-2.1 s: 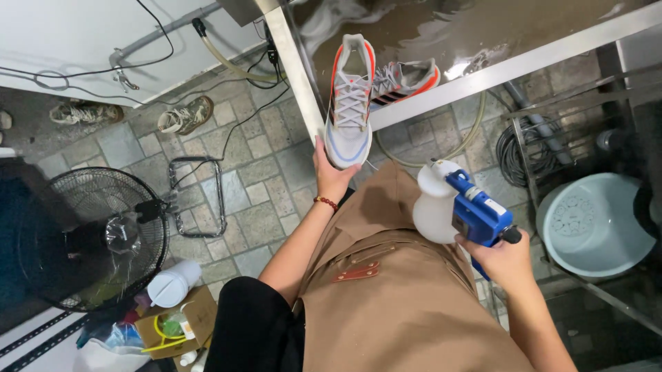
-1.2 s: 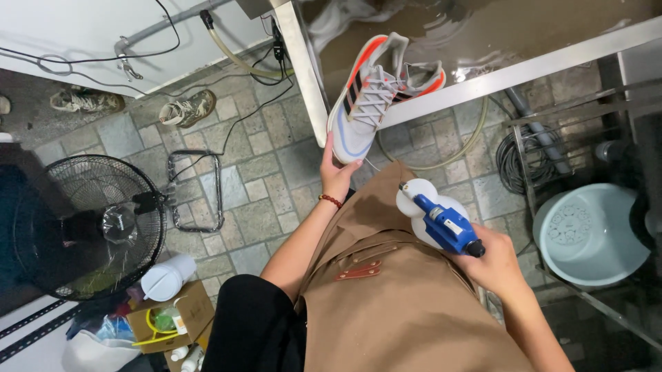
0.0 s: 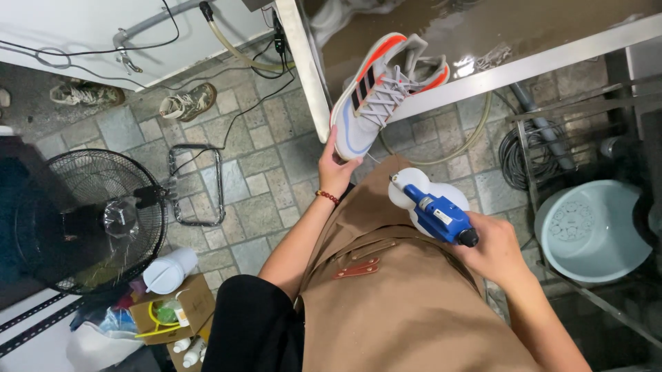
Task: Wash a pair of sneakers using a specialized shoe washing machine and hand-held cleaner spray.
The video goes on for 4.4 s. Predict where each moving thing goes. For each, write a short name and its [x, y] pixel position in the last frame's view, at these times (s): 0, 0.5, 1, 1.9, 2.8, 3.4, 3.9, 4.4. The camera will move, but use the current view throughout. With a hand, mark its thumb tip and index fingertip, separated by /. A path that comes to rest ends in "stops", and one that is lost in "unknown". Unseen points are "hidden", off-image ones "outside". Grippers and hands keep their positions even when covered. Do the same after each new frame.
white sneaker with orange heel and black stripes: [374, 97] [375, 99] [378, 100] [385, 105] [365, 77] [378, 24] [382, 25] [320, 56]
blue spray gun with white bottle: [434, 210] [433, 208] [437, 198] [461, 209] [482, 195] [442, 198] [445, 193] [484, 141]
left hand: [361, 160]/[335, 126] [361, 160]/[337, 125] [362, 162]/[339, 126] [370, 152]/[354, 133] [333, 131]/[335, 111] [332, 85]/[349, 69] [335, 80]/[353, 67] [268, 116]/[291, 97]
right hand: [453, 244]/[455, 218] [453, 242]/[455, 218] [450, 232]/[457, 209] [467, 242]/[475, 228] [471, 235]/[476, 218] [440, 233]/[445, 214] [449, 223]/[454, 200] [461, 185]/[469, 164]

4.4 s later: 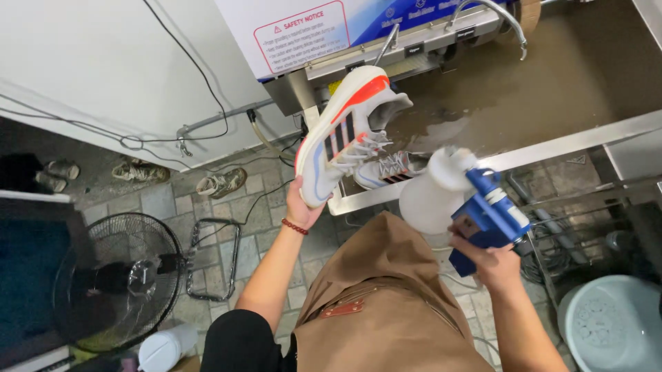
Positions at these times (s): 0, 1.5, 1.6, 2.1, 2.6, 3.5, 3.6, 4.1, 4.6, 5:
white sneaker with orange heel and black stripes: [343, 136] [142, 140] [150, 138] [262, 133] [311, 105] [289, 115] [280, 112] [268, 123] [288, 115] [274, 126]
white sneaker with orange heel and black stripes: [388, 169] [388, 169] [388, 169] [391, 176] [449, 112] [429, 127] [407, 140] [336, 180] [344, 180] [344, 180]
left hand: [298, 176]/[318, 165] [96, 190]/[145, 163] [106, 189]/[154, 163] [230, 198]/[237, 178] [279, 161]/[273, 135] [256, 168]/[268, 150] [246, 163]/[267, 148] [224, 164]/[257, 152] [255, 154]/[275, 138] [287, 162]/[293, 151]

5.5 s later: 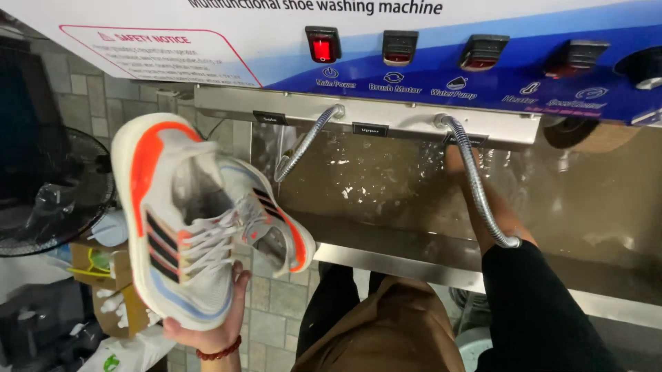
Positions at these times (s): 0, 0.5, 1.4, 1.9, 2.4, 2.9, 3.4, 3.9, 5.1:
white sneaker with orange heel and black stripes: [178, 222] [207, 246] hidden hidden [232, 249] [226, 217] [273, 258] [499, 356] outside
round metal drain plug: hidden hidden [520, 191] outside hidden hidden hidden hidden hidden
left hand: [164, 325]/[197, 256] [200, 353]/[200, 273] unknown
right hand: [431, 151]/[437, 147] [448, 148]/[452, 149] [519, 187]/[527, 184] outside outside [475, 226]/[508, 207] [499, 365]/[507, 353] outside [536, 343]/[539, 338]

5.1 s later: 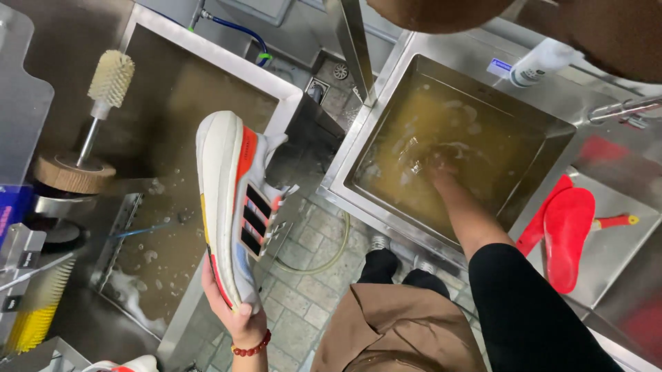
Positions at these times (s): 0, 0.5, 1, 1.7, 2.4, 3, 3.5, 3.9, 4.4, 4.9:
white sneaker with orange heel and black stripes: [240, 212] [254, 188] [296, 171] [323, 171] [442, 168] [471, 159] [483, 166] [480, 154] [490, 160] [493, 162]
round metal drain plug: hidden [429, 155] [461, 150] [439, 43] [518, 11] stops
left hand: [242, 307]/[207, 257] [246, 288]/[217, 233] [281, 270]/[252, 210] [300, 259]/[279, 202] [399, 242]/[381, 181] [444, 244]/[409, 183] [424, 219]/[445, 185] [419, 200]/[457, 175] [418, 197]/[461, 178] [427, 207]/[452, 169]
right hand: [413, 161]/[416, 152] [430, 158]/[430, 147] [475, 146]/[461, 133] [454, 18]/[457, 21] [617, 122]/[630, 111] [598, 143]/[592, 139] [591, 154]/[606, 147] [581, 139]/[586, 145] [608, 152]/[602, 144] [584, 157]/[591, 159]

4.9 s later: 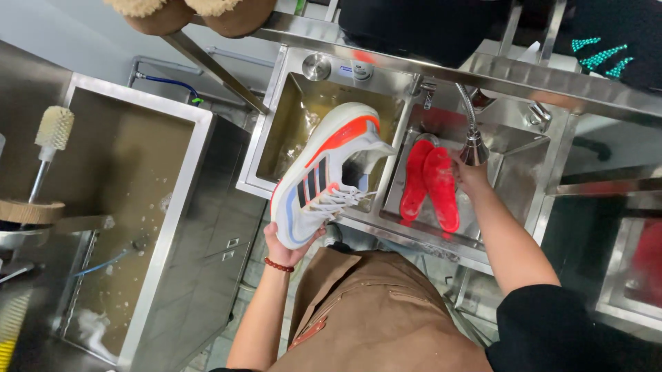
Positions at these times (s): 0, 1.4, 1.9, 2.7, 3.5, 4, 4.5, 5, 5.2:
white sneaker with orange heel and black stripes: [326, 176] [266, 219] [182, 273] outside outside outside outside outside outside
left hand: [271, 223]/[305, 189] [235, 292]/[257, 253] [202, 338]/[205, 307] outside outside outside outside outside outside
right hand: [449, 153]/[455, 153] [430, 102]/[430, 97] [426, 167]/[430, 161] [244, 291]/[241, 272] outside outside outside outside outside

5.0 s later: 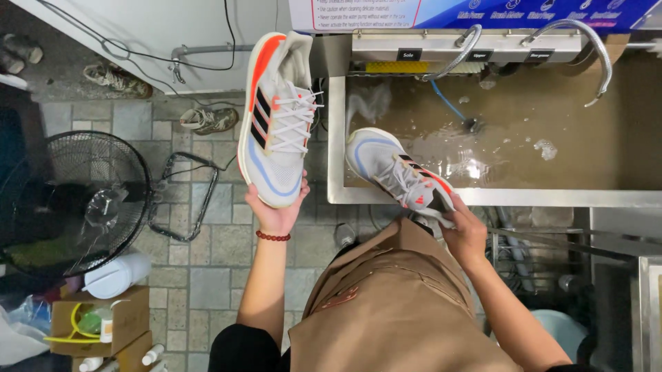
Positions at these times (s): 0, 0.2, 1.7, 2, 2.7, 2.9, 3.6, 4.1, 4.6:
white sneaker with orange heel and black stripes: [277, 119] [285, 120] [344, 170] [318, 184] [268, 193] [271, 182] [419, 154] [432, 162] [422, 138]
white sneaker with orange heel and black stripes: [401, 176] [422, 177] outside outside hidden hidden hidden hidden hidden
blue spray gun with white bottle: hidden hidden outside outside outside outside [521, 289] [533, 306] [518, 321]
left hand: [246, 183]/[286, 160] [251, 181]/[293, 160] [316, 225]/[335, 198] [313, 247]/[329, 210] [271, 264]/[289, 218] [271, 251]/[283, 202] [391, 207]/[380, 166] [410, 198]/[398, 166] [398, 164]/[390, 140]
right hand: [441, 221]/[447, 215] [459, 226]/[466, 221] outside outside unknown

